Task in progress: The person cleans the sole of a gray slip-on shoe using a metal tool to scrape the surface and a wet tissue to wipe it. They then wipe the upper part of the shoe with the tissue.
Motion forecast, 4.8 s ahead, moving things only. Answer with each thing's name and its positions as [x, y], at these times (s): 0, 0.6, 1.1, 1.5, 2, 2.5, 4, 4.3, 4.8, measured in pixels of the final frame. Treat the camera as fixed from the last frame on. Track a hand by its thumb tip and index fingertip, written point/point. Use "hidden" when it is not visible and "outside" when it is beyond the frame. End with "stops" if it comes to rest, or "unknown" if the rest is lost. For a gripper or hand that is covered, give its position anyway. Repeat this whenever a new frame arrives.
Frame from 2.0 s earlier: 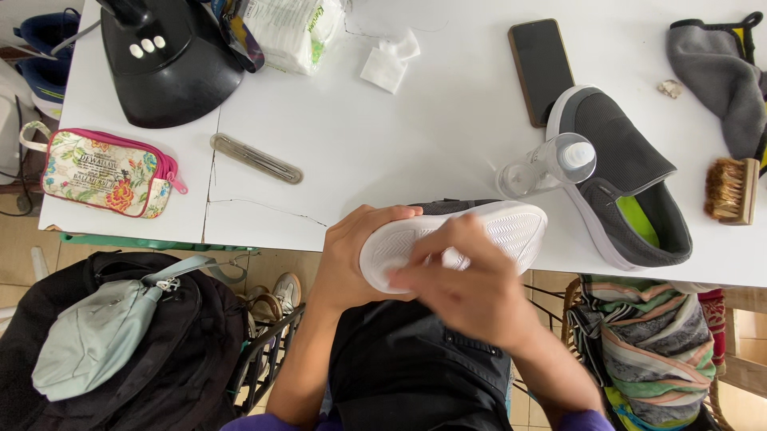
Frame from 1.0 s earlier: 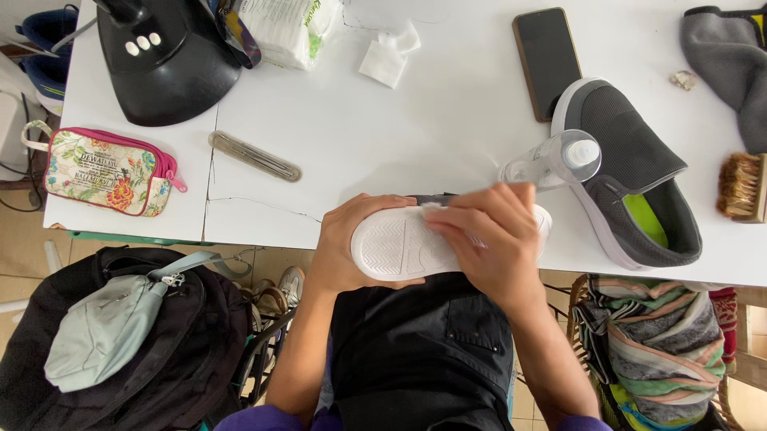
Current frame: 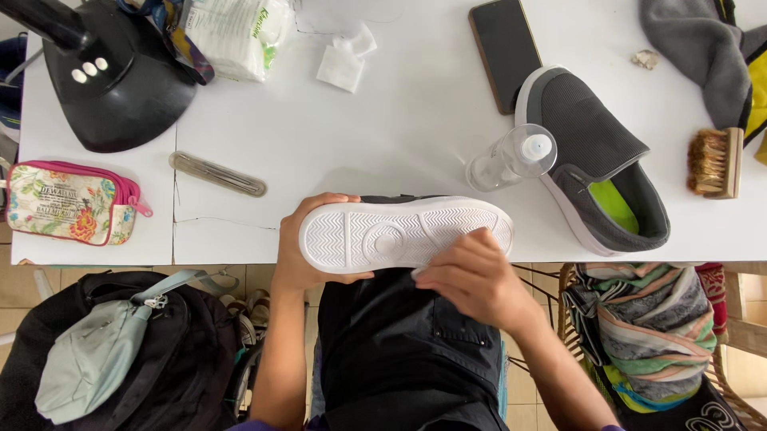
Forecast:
gray slip-on shoe: [407, 233] [404, 235] [402, 231] [404, 232] [404, 228] [403, 228] [422, 256] [419, 245] [418, 239]
small crumpled white tissue: [417, 274] [489, 213] [503, 220] [513, 225] [515, 224] [489, 278] hidden [528, 239] [486, 274]
left hand: [375, 273]/[346, 202] [372, 272]/[346, 195] [370, 270]/[341, 192] [370, 270]/[339, 191] [370, 269]/[340, 188] [372, 268]/[339, 192] [397, 296]/[365, 237] [395, 283]/[357, 218] [393, 283]/[350, 208]
right hand: [419, 273]/[421, 281] [489, 210]/[492, 215] [492, 240]/[492, 246] [514, 226]/[516, 229] [512, 225]/[516, 225] [489, 269]/[494, 274] [494, 215]/[488, 220] [535, 229]/[530, 228] [482, 275]/[488, 280]

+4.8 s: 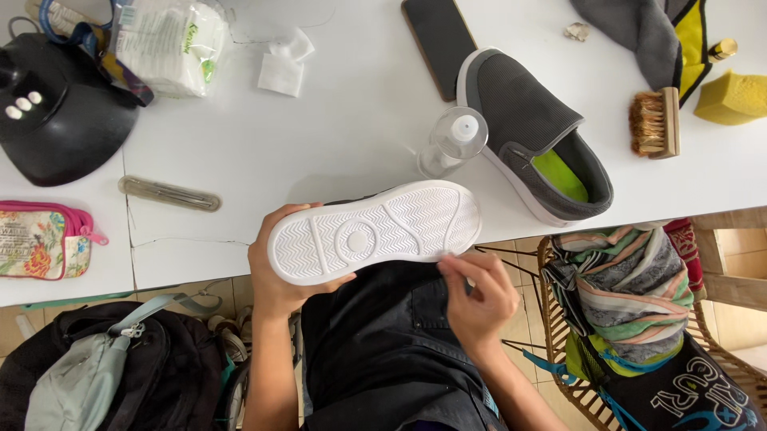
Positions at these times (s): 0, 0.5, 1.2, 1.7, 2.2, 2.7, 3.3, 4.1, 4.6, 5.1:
gray slip-on shoe: [374, 231] [391, 242] [317, 254] [293, 185] [290, 169] stops
small crumpled white tissue: [443, 256] [306, 315] [399, 268] [376, 259] [382, 258] [409, 238] [409, 200] [384, 193] [381, 197] [398, 212]
clear plastic bottle: [453, 141] [453, 141] [453, 141] [453, 141] [453, 141] [453, 141] [442, 139] [465, 173] [458, 176] [445, 151]
left hand: [353, 277]/[300, 208] [345, 273]/[324, 231] [310, 313]/[239, 245] [324, 268]/[332, 263] [384, 268]/[377, 262] [416, 245]/[414, 235] [415, 200]/[414, 196] [375, 194]/[395, 193] [391, 206]/[384, 195] [404, 215]/[398, 209]
right hand: [440, 258]/[446, 263] [324, 326]/[306, 320] [411, 255]/[411, 259] [373, 269]/[379, 257] [390, 258]/[382, 276] [411, 241]/[416, 257] [413, 164]/[449, 113] [451, 183]/[405, 174] [448, 183]/[406, 175] [409, 171]/[456, 119]

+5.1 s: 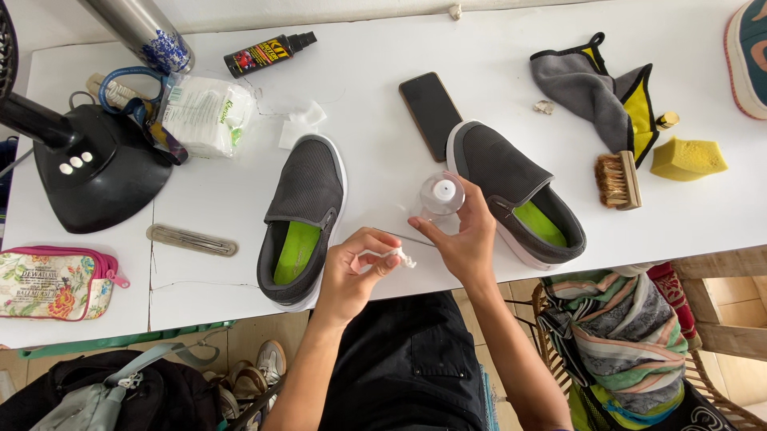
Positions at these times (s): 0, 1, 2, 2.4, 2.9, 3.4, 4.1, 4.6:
gray slip-on shoe: [516, 194] [516, 194] [505, 225] [464, 240] stops
small crumpled white tissue: [400, 255] [483, 272] [554, 290] [506, 284] [528, 238] [493, 249] [457, 300] [476, 264]
clear plastic bottle: [440, 202] [418, 193] stops
left hand: [405, 257]/[400, 252] [482, 282]/[479, 258] [526, 300]/[485, 302] [447, 282]/[419, 294] [464, 286]/[437, 290] [461, 284]/[438, 290] [454, 277]/[436, 292] [455, 273]/[438, 289]
right hand: [409, 220]/[448, 176] [479, 275]/[483, 272] [563, 295]/[561, 297] [497, 288]/[509, 294] [534, 239]/[529, 240] [497, 253]/[489, 254] [460, 301]/[458, 304] [478, 265]/[475, 270]

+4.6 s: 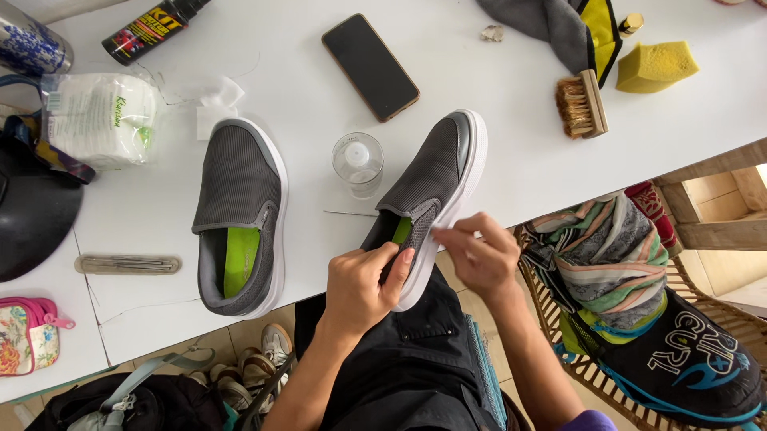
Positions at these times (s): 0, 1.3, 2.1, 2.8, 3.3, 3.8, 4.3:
gray slip-on shoe: [425, 206] [420, 195] [421, 201] [423, 272] [369, 384] [304, 277] [280, 215]
small crumpled white tissue: [436, 231] hidden [437, 214] [466, 348] [402, 336] [344, 326] [326, 290]
left hand: [410, 250]/[397, 269] [404, 249]/[391, 269] [407, 252]/[393, 275] [443, 415]/[426, 340] outside [325, 360]/[301, 351] [306, 292]/[297, 298]
right hand: [438, 232]/[436, 237] [397, 301]/[403, 308] [441, 216]/[443, 216] [481, 361]/[470, 355] outside/[428, 430] [344, 325]/[342, 320] [327, 286]/[327, 285]

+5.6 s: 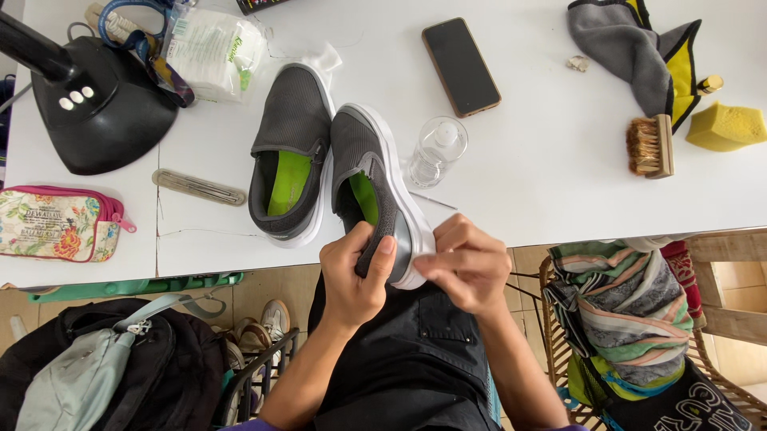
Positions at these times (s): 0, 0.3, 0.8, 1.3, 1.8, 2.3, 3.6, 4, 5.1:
gray slip-on shoe: [376, 192] [376, 192] [381, 194] [397, 217] [415, 261] [429, 289] [395, 282] stops
small crumpled white tissue: hidden hidden [429, 258] [458, 248] [483, 275] [454, 244] hidden hidden hidden
left hand: [386, 234]/[374, 270] [385, 234]/[375, 271] [393, 236]/[381, 271] [437, 303]/[404, 259] [463, 323]/[441, 298] [434, 263]/[429, 258] [382, 239]/[390, 234] [379, 221]/[392, 231] [382, 230]/[390, 237]
right hand: [423, 272]/[418, 268] [428, 268]/[420, 264] [435, 265]/[428, 261] [473, 240]/[458, 245] [498, 282]/[478, 281] [463, 238]/[451, 240] [409, 258]/[406, 258] [407, 245]/[407, 244] [408, 250]/[408, 250]

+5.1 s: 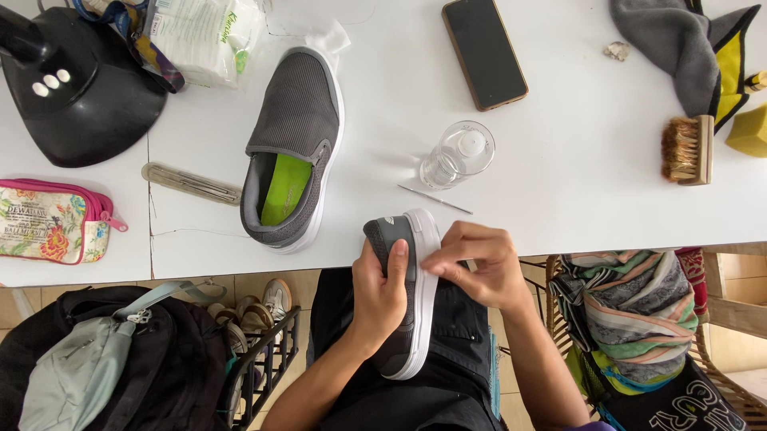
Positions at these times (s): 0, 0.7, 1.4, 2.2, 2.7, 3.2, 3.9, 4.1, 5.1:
left hand: [395, 241]/[403, 246] [395, 235]/[405, 239] [395, 231]/[404, 235] [396, 233]/[406, 234] [394, 226]/[405, 229] [393, 223]/[404, 233] [394, 232]/[405, 232] [396, 227]/[408, 226] [399, 210]/[392, 212]
right hand: [423, 267]/[423, 266] [421, 253]/[421, 257] [427, 262]/[425, 264] [420, 230]/[418, 234] [419, 225]/[416, 228] [427, 273]/[424, 275] [425, 243]/[423, 242] [423, 219]/[421, 220] [411, 270]/[412, 271]

